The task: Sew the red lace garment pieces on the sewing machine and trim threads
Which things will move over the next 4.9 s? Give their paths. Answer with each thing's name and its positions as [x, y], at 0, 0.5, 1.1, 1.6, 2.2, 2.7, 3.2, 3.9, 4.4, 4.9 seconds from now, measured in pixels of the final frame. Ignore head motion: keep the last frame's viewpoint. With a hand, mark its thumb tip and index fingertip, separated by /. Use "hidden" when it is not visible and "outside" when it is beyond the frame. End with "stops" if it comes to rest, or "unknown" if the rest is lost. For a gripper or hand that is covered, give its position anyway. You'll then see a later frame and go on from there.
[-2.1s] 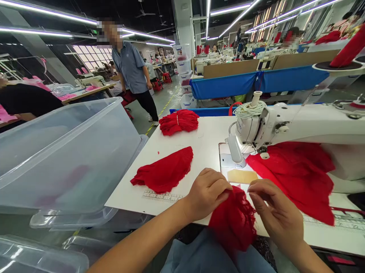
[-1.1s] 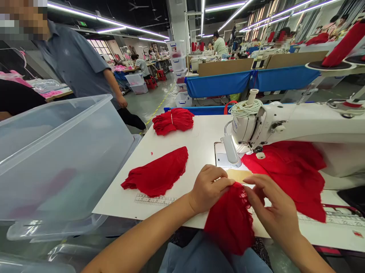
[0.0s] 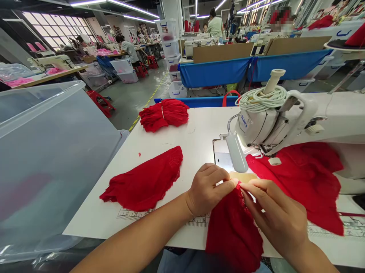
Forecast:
red lace fabric piece: [234, 231] [233, 230] [234, 230] [234, 230] [244, 214] [250, 207] [236, 201] [233, 206] [247, 238] [247, 239]
left hand: [233, 181]/[235, 185] [231, 179]/[230, 184] [234, 181]/[236, 184] [231, 180]/[234, 185] [240, 192]/[233, 188] [255, 210]/[233, 197] [235, 188]/[225, 187] [231, 193]/[237, 196] [233, 188]/[236, 194] [235, 188]/[234, 189]
right hand: [248, 190]/[243, 185] [248, 193]/[244, 194] [248, 188]/[241, 187] [239, 194]/[242, 180] [260, 221]/[247, 204] unknown

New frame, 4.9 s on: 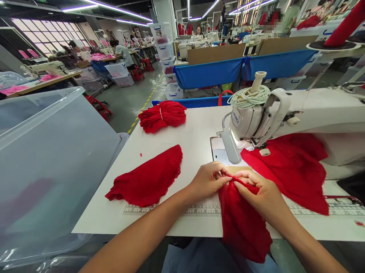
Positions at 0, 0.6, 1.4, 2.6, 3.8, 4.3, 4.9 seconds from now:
red lace fabric piece: [243, 221] [242, 221] [251, 210] [247, 201] [247, 197] stops
left hand: [231, 179]/[231, 180] [232, 177]/[228, 183] [231, 163]/[232, 167] [237, 177]/[231, 168] [235, 174]/[234, 164] [236, 172]/[235, 163] [236, 172]/[235, 161]
right hand: [235, 182]/[232, 180] [236, 179]/[233, 184] [242, 165]/[236, 166] [247, 163]/[233, 162] [243, 158]/[234, 157] stops

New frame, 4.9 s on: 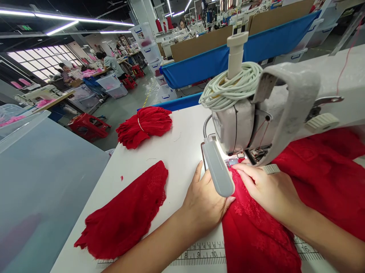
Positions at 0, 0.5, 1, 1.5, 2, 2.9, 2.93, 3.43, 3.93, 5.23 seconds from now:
red lace fabric piece: [257, 234] [257, 234] [257, 235] [258, 232] [258, 235] [259, 232] [256, 234] [245, 222] [244, 220] [254, 228]
left hand: [235, 196]/[234, 177] [233, 197]/[233, 177] [233, 197]/[232, 178] [234, 198]/[232, 176] [235, 198]/[232, 175] [241, 208]/[232, 176] [241, 207]/[232, 176] [234, 203]/[232, 175] [243, 219]/[230, 179] [249, 217]/[232, 183]
right hand: [243, 168]/[235, 169] [243, 169]/[234, 167] [243, 169]/[235, 168] [243, 167]/[235, 169] [244, 168]/[236, 171] [239, 172]/[238, 175] [238, 171]/[237, 175] [226, 189]/[235, 188] unknown

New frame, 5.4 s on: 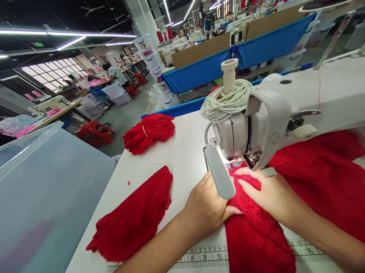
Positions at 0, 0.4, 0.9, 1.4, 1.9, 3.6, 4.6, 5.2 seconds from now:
red lace fabric piece: [257, 229] [259, 231] [262, 231] [262, 230] [261, 229] [261, 226] [260, 228] [253, 221]
left hand: [251, 218]/[233, 187] [255, 221]/[236, 181] [254, 223]/[237, 179] [252, 220]/[235, 178] [250, 218]/[235, 178] [247, 219]/[237, 177] [246, 215]/[233, 181] [236, 200]/[234, 180]
right hand: [244, 179]/[234, 180] [244, 177]/[234, 178] [246, 177]/[242, 183] [244, 174]/[237, 177] [242, 174]/[235, 171] [243, 179]/[246, 186] [240, 177]/[236, 172] [229, 171]/[230, 169]

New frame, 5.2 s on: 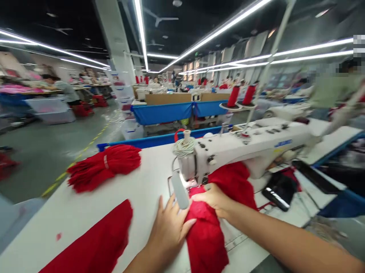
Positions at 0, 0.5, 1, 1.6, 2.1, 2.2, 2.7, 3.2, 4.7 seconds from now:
red lace fabric piece: [205, 231] [203, 227] [203, 232] [206, 239] [205, 237] [205, 235] [206, 228] [207, 228] [209, 230]
left hand: [194, 218]/[193, 202] [193, 219]/[194, 201] [203, 231]/[198, 206] [199, 225]/[195, 209] [201, 224]/[194, 211] [202, 224]/[194, 209] [203, 229]/[194, 207] [205, 232]/[195, 209] [205, 232]/[195, 202]

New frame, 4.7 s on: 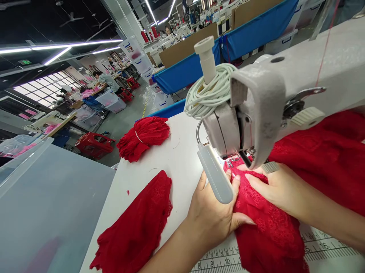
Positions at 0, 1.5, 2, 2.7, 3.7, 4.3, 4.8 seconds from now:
red lace fabric piece: [267, 224] [260, 219] [255, 225] [254, 221] [251, 218] [257, 222] [252, 216]
left hand: [261, 230]/[237, 179] [256, 221]/[236, 178] stops
right hand: [250, 177]/[253, 190] [245, 175]/[237, 174] [243, 187]/[234, 182] [245, 181]/[235, 186] [245, 187]/[236, 179] [245, 188]/[235, 177] [246, 178]/[237, 173]

